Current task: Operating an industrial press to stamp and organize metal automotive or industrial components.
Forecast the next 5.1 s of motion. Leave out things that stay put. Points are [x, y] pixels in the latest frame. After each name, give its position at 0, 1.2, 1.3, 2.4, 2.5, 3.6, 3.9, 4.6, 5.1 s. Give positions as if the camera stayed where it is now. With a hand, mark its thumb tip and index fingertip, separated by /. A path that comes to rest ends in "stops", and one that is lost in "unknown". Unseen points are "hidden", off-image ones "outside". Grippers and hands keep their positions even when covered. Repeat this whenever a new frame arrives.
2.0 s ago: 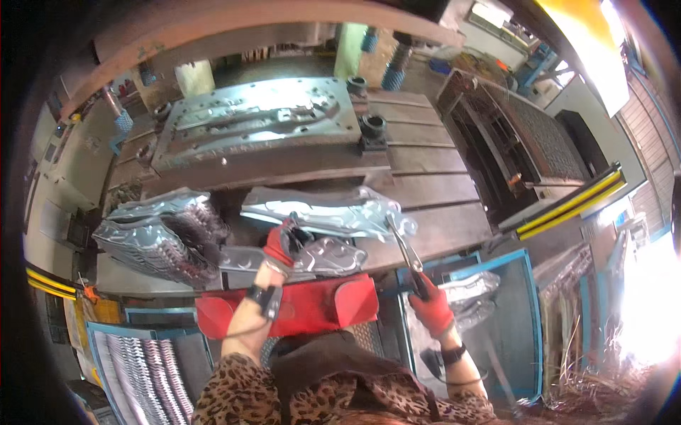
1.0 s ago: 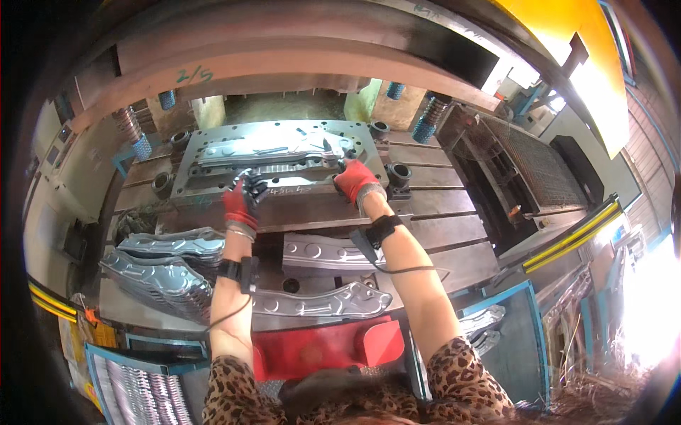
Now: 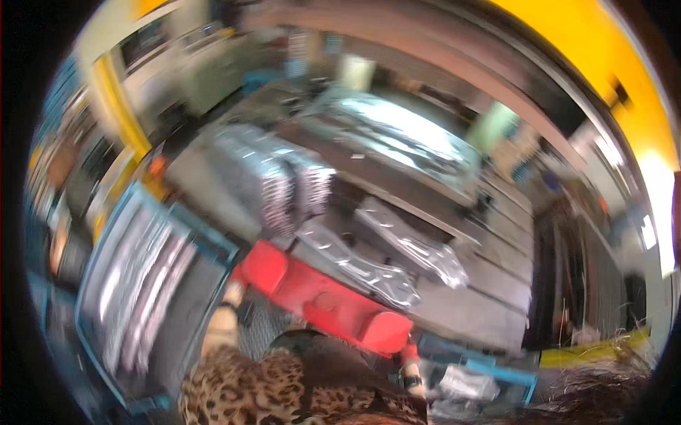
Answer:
metal tongs with black handles: hidden hidden hidden [439, 159] [438, 161] [436, 331] [409, 317] [447, 319] [452, 273]
stamped sheet metal part: [402, 130] [402, 130] [402, 130] [402, 130] [402, 130] [375, 265] [360, 266] stops
stamped sheet metal part: [413, 242] [413, 242] [413, 242] [413, 242] [413, 242] [413, 242] [413, 242] [411, 249] [398, 192]
left hand: [247, 281]/[247, 275] [259, 264]/[253, 264] [258, 263]/[254, 264] [370, 200]/[371, 187] [371, 198]/[372, 186] [355, 265]/[359, 268] [341, 264]/[341, 275] [384, 239]/[393, 249] [371, 187]/[377, 194]
right hand: [390, 345]/[398, 338] [395, 340]/[396, 335] [397, 340]/[396, 336] [429, 185]/[441, 174] [428, 186]/[441, 174] [430, 367]/[439, 349] [405, 346]/[414, 328] [433, 349]/[448, 331] [439, 312]/[453, 294]

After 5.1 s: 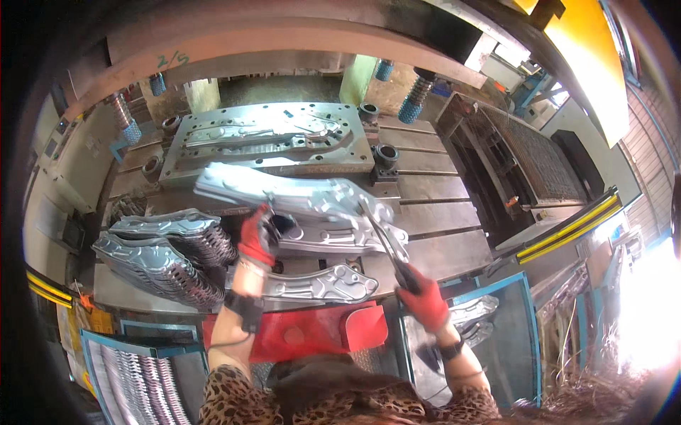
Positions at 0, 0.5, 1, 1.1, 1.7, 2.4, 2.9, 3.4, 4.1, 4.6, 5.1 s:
metal tongs with black handles: [389, 248] [328, 153] [323, 143] [316, 146] [408, 322] hidden hidden [415, 322] [352, 136] [349, 149] [349, 146]
stamped sheet metal part: [293, 195] [266, 131] [261, 130] stops
left hand: [264, 208]/[274, 211] [235, 155]/[248, 147] [259, 233]/[267, 226] [257, 243]/[263, 236] [206, 345]/[203, 341] [221, 333]/[215, 337] [223, 334]/[216, 335] [213, 344]/[201, 347] [276, 246]/[271, 242] [287, 230]/[280, 227] [291, 204]/[287, 203]
right hand: [400, 292]/[402, 266] [328, 178]/[333, 160] [325, 166]/[326, 158] [331, 178]/[332, 162] [407, 332]/[412, 319] [368, 314]/[368, 300] [373, 309]/[374, 295] [394, 308]/[396, 295] [346, 163]/[352, 144] [342, 172]/[350, 158] [347, 167]/[349, 157]

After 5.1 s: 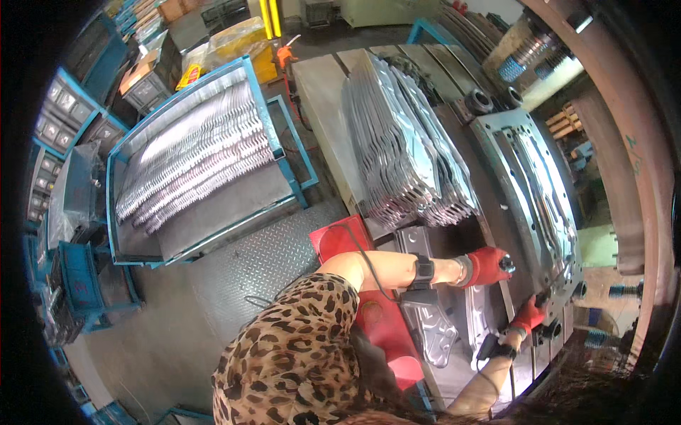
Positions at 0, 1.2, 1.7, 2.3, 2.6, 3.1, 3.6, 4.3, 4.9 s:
metal tongs with black handles: [551, 289] [557, 281] [508, 347] [434, 403] [427, 394] [442, 387] [467, 376] [471, 408] [560, 283]
stamped sheet metal part: [545, 197] [555, 191] [531, 245] [457, 307] [429, 308] [428, 300] stops
stamped sheet metal part: [479, 313] [479, 313] [479, 313] [479, 313] [479, 313] [479, 313] [479, 313] [493, 303] [547, 207]
left hand: [508, 276]/[505, 268] [493, 292]/[492, 281] [525, 250]/[518, 243] [453, 315]/[452, 310] [422, 309]/[408, 302] [423, 309]/[409, 309] [419, 314]/[411, 317] [482, 293]/[484, 304] [538, 215]/[546, 218]
right hand: [534, 295]/[541, 292] [539, 283]/[554, 281] [483, 362]/[491, 358] [406, 424]/[423, 415] [409, 415]/[422, 404] [427, 400]/[426, 392] [445, 384]/[459, 381] [439, 423]/[459, 417] [543, 294]/[550, 291]

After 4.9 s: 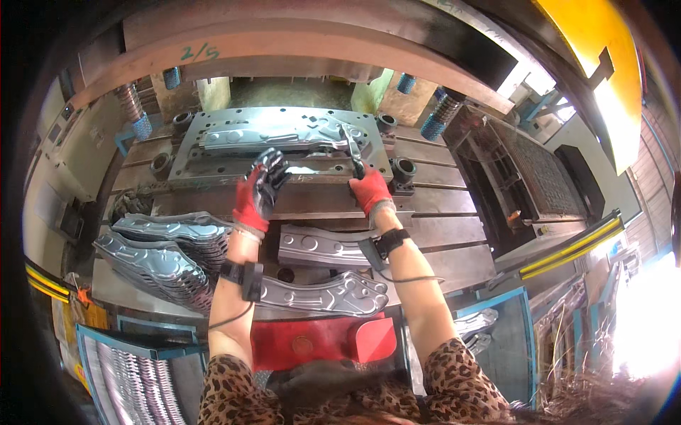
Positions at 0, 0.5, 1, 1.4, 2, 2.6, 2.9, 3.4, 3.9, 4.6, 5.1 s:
metal tongs with black handles: [353, 152] [354, 151] [340, 152] [334, 174] [452, 285] [423, 327] hidden hidden hidden hidden [450, 285]
left hand: [258, 166]/[271, 153] [301, 320]/[296, 281] [298, 305]/[299, 278] [299, 309]/[300, 278] [299, 313]/[295, 275] [264, 320]/[237, 299] [201, 355]/[198, 351] [219, 350]/[216, 346] [211, 344]/[214, 345] [213, 344]/[215, 342] [208, 330]/[203, 322]
right hand: [353, 176]/[357, 164] [360, 172]/[366, 159] [352, 184]/[354, 163] [349, 215]/[347, 189] [441, 312]/[453, 296] [412, 345]/[421, 333] [384, 338]/[387, 331] [378, 337]/[378, 333] [376, 335]/[376, 333] [372, 334]/[376, 329] [435, 315]/[443, 297]

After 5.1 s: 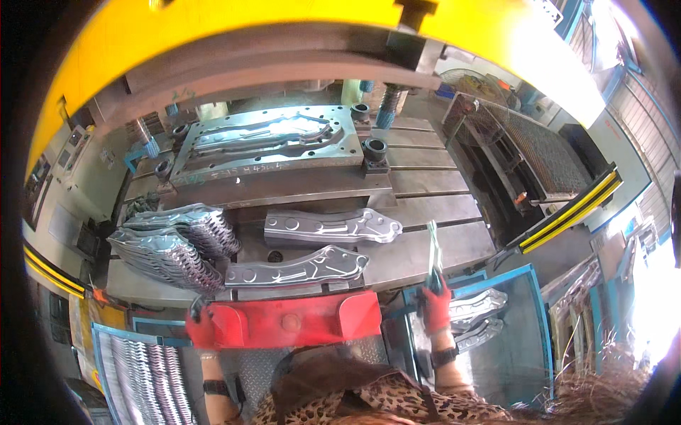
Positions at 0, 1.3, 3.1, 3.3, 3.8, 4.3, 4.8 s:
metal tongs with black handles: [435, 258] [342, 197] [405, 249] [412, 259] [334, 154] [314, 132] [309, 133]
stamped sheet metal part: [261, 131] [278, 160] hidden hidden hidden hidden hidden
stamped sheet metal part: [333, 227] [333, 227] [341, 234] [339, 235] [274, 147] [265, 134] [260, 129]
left hand: [204, 309]/[201, 302] [248, 197]/[256, 191] [301, 239]/[321, 248] [308, 242]/[318, 245] [243, 161]/[254, 157] [244, 194]/[254, 185] [248, 235]/[251, 228]
right hand: [421, 290]/[430, 272] [349, 235]/[351, 210] [409, 283]/[412, 261] [419, 296]/[422, 270] [341, 184]/[345, 166] [317, 153]/[320, 144] [315, 152]/[317, 141]

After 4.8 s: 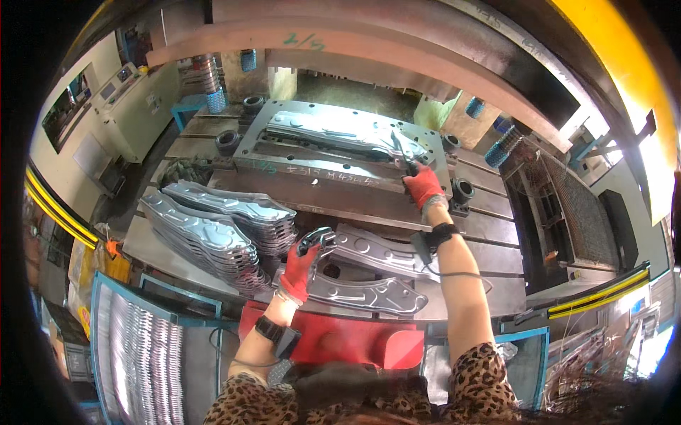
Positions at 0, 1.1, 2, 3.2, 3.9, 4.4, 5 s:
metal tongs with black handles: [404, 154] [469, 309] hidden [484, 298] [404, 161] [415, 189] [453, 315]
stamped sheet metal part: [346, 129] [349, 133] [349, 133] [349, 133] [349, 133] [356, 145] [375, 283]
left hand: [314, 246]/[318, 238] [205, 316]/[202, 311] [239, 320]/[240, 317] [242, 313]/[239, 305] [325, 270]/[322, 253] [332, 213]/[338, 207] [344, 286]/[352, 285]
right hand: [408, 177]/[409, 165] [452, 339]/[461, 328] [401, 343]/[400, 344] [464, 324]/[476, 307] [400, 187]/[411, 169] [406, 220]/[417, 199] [459, 350]/[463, 328]

